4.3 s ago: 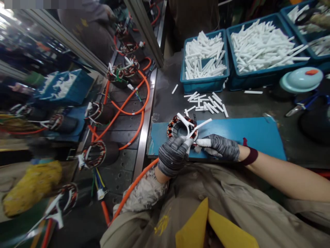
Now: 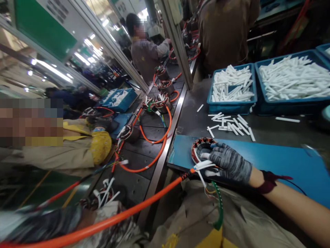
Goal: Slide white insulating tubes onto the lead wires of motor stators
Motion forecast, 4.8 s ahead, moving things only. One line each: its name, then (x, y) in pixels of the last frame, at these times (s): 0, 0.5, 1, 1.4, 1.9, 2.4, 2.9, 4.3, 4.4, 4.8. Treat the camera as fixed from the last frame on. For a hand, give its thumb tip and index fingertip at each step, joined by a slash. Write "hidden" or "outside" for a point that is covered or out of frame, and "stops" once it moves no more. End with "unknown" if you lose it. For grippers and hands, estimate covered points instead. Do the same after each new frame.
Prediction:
right hand: (206, 173)/(198, 156) (233, 167)/(225, 152) (222, 153)/(214, 148) (208, 158)/(204, 153) (205, 153)/(209, 152) (226, 157)/(225, 152) (220, 149)/(216, 146) (212, 137)/(210, 135) (211, 137)/(209, 136) (238, 144)/(236, 138)

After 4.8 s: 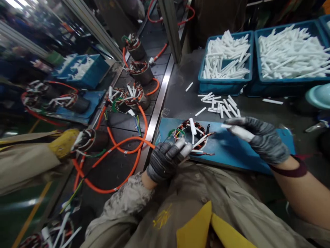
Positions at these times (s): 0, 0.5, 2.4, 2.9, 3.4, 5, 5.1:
copper-wound stator with orange cable: (191, 136) (193, 131) (185, 134) (187, 134) (185, 140) (63, 141) (63, 141)
white insulating tube: (228, 126) hidden (214, 123) (212, 123) (211, 123) hidden hidden
left hand: (186, 153)/(190, 145) (188, 152)/(194, 142) (193, 145)/(198, 136) (195, 146)/(194, 134) (196, 148)/(193, 136) (83, 192)/(63, 190) (92, 181)/(72, 176)

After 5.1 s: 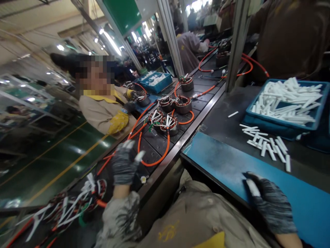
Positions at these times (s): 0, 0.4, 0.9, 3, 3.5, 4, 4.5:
copper-wound stator with orange cable: (157, 117) (169, 126) (190, 146) (236, 163) (238, 165) stops
left hand: (139, 152)/(131, 144) (177, 131)/(168, 125) (192, 158)/(195, 144) unknown
right hand: (250, 182)/(248, 173) (247, 179)/(245, 173) (246, 176)/(241, 172) (235, 153)/(232, 150) (250, 160)/(240, 155) (255, 161)/(248, 159) (254, 159)/(248, 158)

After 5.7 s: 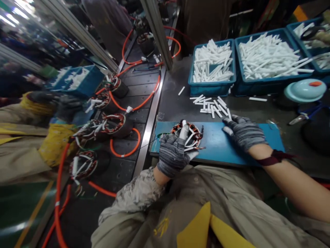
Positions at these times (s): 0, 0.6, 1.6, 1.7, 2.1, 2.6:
white insulating tube: (228, 118) (212, 134) (206, 141) (210, 140) (205, 143) (209, 131)
left hand: (197, 149)/(186, 128) (178, 156)/(180, 146) (187, 156)/(194, 143) (187, 156)/(194, 143) (185, 159)/(194, 144) (193, 150)/(194, 138)
right hand: (226, 126)/(225, 121) (210, 134)/(208, 132) (208, 142)/(209, 143) (209, 142)/(209, 140) (207, 138)/(213, 152) (206, 115)/(207, 122)

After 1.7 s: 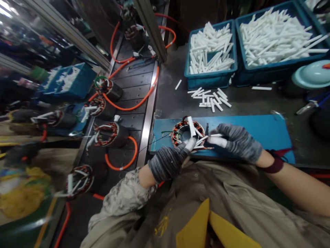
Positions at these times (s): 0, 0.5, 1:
white insulating tube: (210, 136) (206, 140) (210, 127)
left hand: (187, 154)/(194, 140) (185, 157)/(194, 142) (193, 148)/(194, 134)
right hand: (210, 139)/(210, 136) (207, 135)/(215, 148) (206, 109)/(207, 116)

